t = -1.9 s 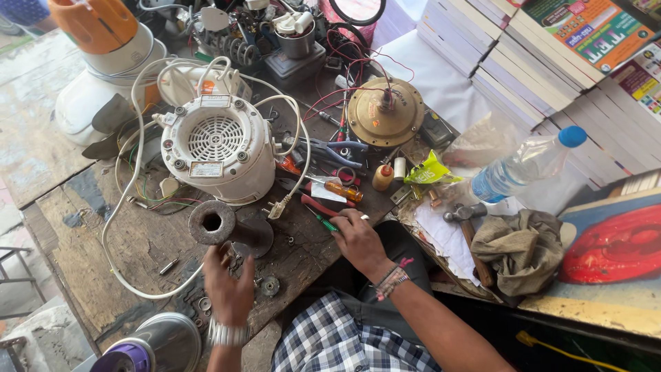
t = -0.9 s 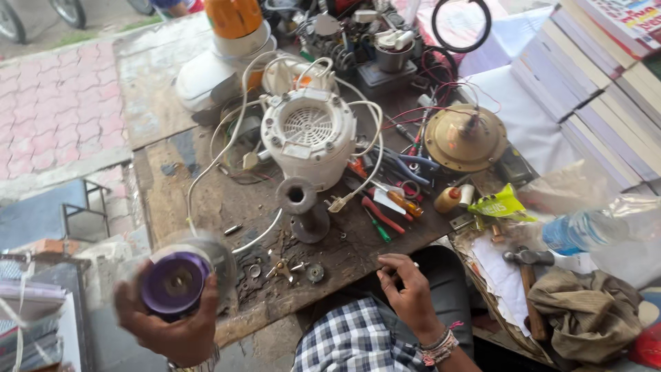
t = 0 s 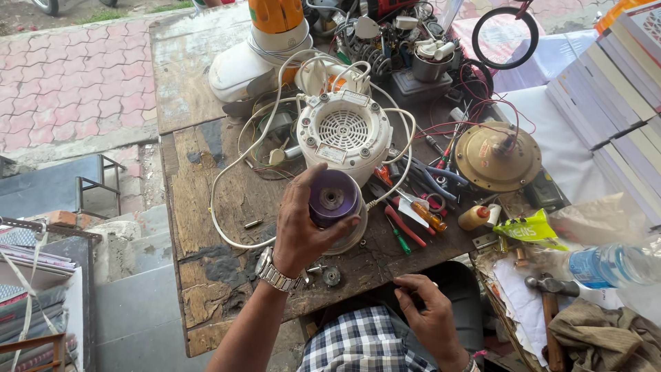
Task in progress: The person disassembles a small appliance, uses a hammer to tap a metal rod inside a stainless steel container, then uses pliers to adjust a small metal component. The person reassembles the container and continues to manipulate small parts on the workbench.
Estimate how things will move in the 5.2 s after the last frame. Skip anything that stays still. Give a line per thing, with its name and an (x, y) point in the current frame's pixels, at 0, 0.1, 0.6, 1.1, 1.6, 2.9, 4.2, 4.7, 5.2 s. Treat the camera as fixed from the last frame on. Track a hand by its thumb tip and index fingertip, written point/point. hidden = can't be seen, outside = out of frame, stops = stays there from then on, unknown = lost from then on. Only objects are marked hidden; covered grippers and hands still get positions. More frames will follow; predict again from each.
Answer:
stainless steel mixer jar with purple base: (337, 209) (334, 207) (349, 189) (331, 173) (330, 173) (345, 172) stops
steel punch rod: hidden hidden hidden hidden hidden (496, 199) (346, 259) (311, 242) (340, 158)
ball-peen hammer with wooden handle: (552, 310) (552, 310) (552, 310) (552, 310) (552, 310) (552, 310) hidden (547, 292) (529, 252)
left hand: (357, 223)/(321, 167) (359, 219)/(317, 168) (338, 232)/(265, 162) (335, 219)/(317, 182) (328, 238)/(322, 214) (397, 287)/(403, 278) (353, 268)/(351, 243) (346, 251)/(327, 216) (345, 174)/(338, 142)
right hand: (398, 293)/(398, 281) (393, 294)/(392, 283) (379, 275)/(369, 239) (379, 225)/(383, 188) (403, 233)/(419, 187) (502, 199)/(499, 188) (532, 299)/(545, 286) (543, 313)/(568, 297) (537, 292)/(536, 266)

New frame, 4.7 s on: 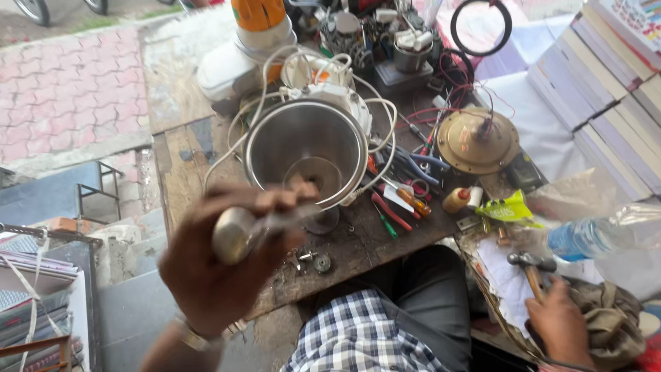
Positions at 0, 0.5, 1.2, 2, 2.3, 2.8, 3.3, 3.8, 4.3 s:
steel punch rod: (263, 225) (308, 149) (303, 160) (313, 163) (314, 163) (312, 163) (319, 162) stops
ball-peen hammer with wooden handle: (535, 279) (509, 239) (485, 192) (390, 91) (366, 130) (355, 106) (431, 38) (426, 71) (365, 133)
left hand: (299, 233)/(278, 201) (314, 164)/(305, 134) (310, 175)/(306, 151) (317, 180)/(317, 158) (317, 182)/(317, 163) (313, 181)/(313, 160) (322, 181)/(319, 161) stops
right hand: (533, 300)/(557, 284) (518, 278)/(517, 252) (488, 225)/(495, 198) (421, 153)/(417, 82) (411, 169)/(386, 119) (418, 149)/(393, 90) (462, 125)/(456, 60) (418, 147)/(394, 101) (412, 175)/(376, 122)

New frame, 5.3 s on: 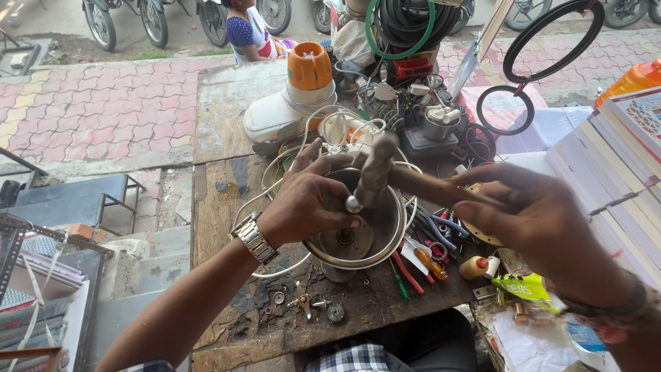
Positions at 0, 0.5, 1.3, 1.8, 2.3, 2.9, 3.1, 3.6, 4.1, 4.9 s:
ball-peen hammer with wooden handle: (413, 183) (412, 177) (422, 165) (495, 131) (402, 198) (431, 155) (394, 192) (404, 183) (427, 166) (388, 212)
left hand: (352, 231)/(351, 211) (348, 227)/(352, 206) (345, 222)/(348, 203) (347, 225)/(349, 204) (347, 224)/(348, 203) (342, 226)/(345, 205) (344, 227)/(347, 207) (343, 227)/(346, 204) (345, 231)/(352, 200) (347, 236)/(359, 190)
right hand: (473, 215)/(463, 186) (477, 224)/(452, 180) (478, 216)/(448, 169) (511, 207)/(497, 160) (442, 225)/(424, 175) (462, 233)/(441, 194) (446, 229)/(429, 193) (464, 224)/(442, 191) (461, 219)/(439, 181) (436, 248)/(415, 211)

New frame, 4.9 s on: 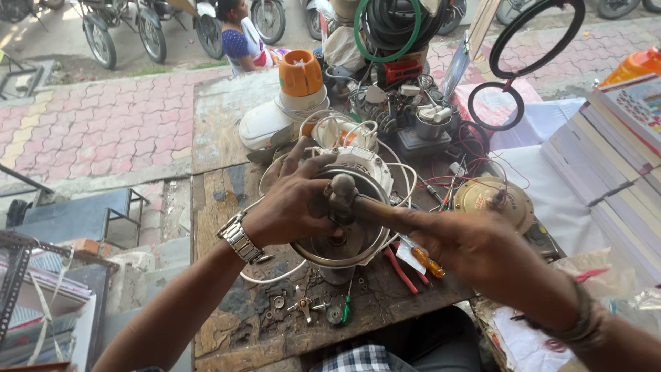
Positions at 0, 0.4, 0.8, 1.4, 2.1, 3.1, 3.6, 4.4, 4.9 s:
stainless steel mixer jar with purple base: (341, 217) (341, 217) (341, 217) (341, 217) (330, 204) (480, 271) (478, 272) (503, 275) (499, 267)
flanged iron pipe stand: (337, 276) (337, 276) (337, 276) (337, 276) hidden (317, 311) (323, 324) (331, 258) (331, 258)
steel punch rod: (339, 219) (333, 217) (216, 166) (207, 181) (200, 194) stops
ball-peen hammer with wooden handle: (374, 210) (470, 195) (421, 283) (388, 286) hidden (392, 284) stops
left hand: (338, 236)/(347, 191) (337, 228)/(336, 217) (168, 153)/(176, 145) (279, 266)/(285, 262) (343, 263)/(338, 249) (314, 276)/(323, 289) (320, 285)/(331, 298) (216, 217)/(187, 209) (210, 200)/(189, 193)
right hand: (420, 242)/(398, 207) (512, 251)/(513, 215) (436, 312)/(435, 292) (401, 309)/(400, 288) (342, 253)/(347, 217) (491, 329)/(505, 325) (490, 330)/(501, 321) (520, 337)/(538, 330) (494, 306)/(508, 296)

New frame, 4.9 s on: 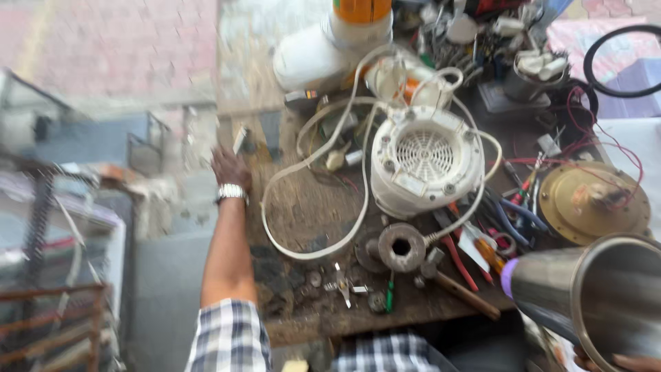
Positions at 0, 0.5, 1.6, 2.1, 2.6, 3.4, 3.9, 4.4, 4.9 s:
stainless steel mixer jar with purple base: (599, 300) (558, 286) (416, 233) stops
steel punch rod: (241, 141) (241, 141) (407, 322) (447, 249) (441, 257) stops
small clear plastic packet: hidden hidden hidden hidden outside (644, 359) (506, 287) (492, 305) (569, 343)
left hand: (244, 150)/(220, 140) (232, 162)/(224, 163) (400, 332)/(399, 321) (409, 316)/(415, 287) (424, 339)/(427, 321) (435, 341)/(437, 334) (461, 280)/(464, 270) (477, 314)/(478, 282) (461, 327)/(461, 308)
right hand: (570, 330)/(593, 325) (548, 345)/(570, 342) (427, 356)/(426, 314) (469, 276)/(477, 261) (653, 363)/outside (614, 353)/(620, 355) (510, 294)/(510, 275) (475, 286)/(465, 279) (569, 348)/(560, 341)

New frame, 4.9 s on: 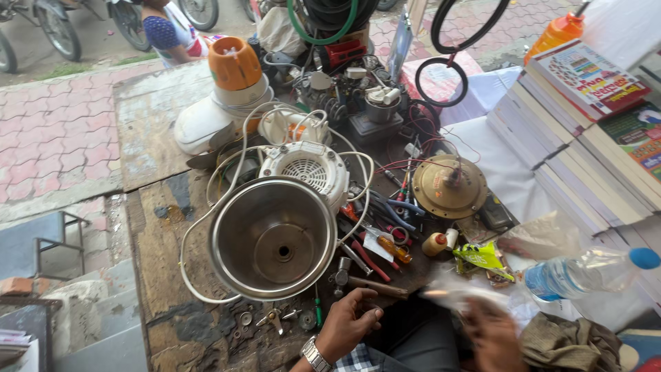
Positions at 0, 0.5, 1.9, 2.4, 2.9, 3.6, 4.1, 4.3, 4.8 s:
stainless steel mixer jar with purple base: (274, 239) (274, 239) (275, 239) (296, 249) (291, 243) (276, 239) stops
steel punch rod: (356, 258) (356, 258) (356, 258) (356, 258) (356, 258) (356, 258) (355, 281) (355, 295) (352, 358)
ball-peen hammer with wooden handle: (367, 284) (367, 284) (367, 284) (367, 284) (367, 284) (367, 284) (358, 284) (355, 283) (349, 283)
small clear plastic packet: (460, 295) (522, 308) hidden hidden hidden (505, 329) stops
small brass bushing: hidden hidden (344, 246) hidden hidden (284, 251) stops
left hand: (377, 311)/(376, 296) (372, 330)/(369, 325) (307, 286)/(255, 241) (318, 281)/(259, 229) (314, 283)/(274, 236) (295, 307)/(264, 283) (363, 263)/(360, 264) (361, 274)/(356, 268) (361, 365)/(361, 327)
right hand: (469, 302)/(464, 300) (496, 289)/(494, 279) (353, 258)/(345, 239) (293, 249)/(291, 246) (280, 256)/(284, 259) (387, 282)/(386, 280) (364, 311)/(360, 290) (368, 307)/(365, 285) (365, 311)/(358, 283)

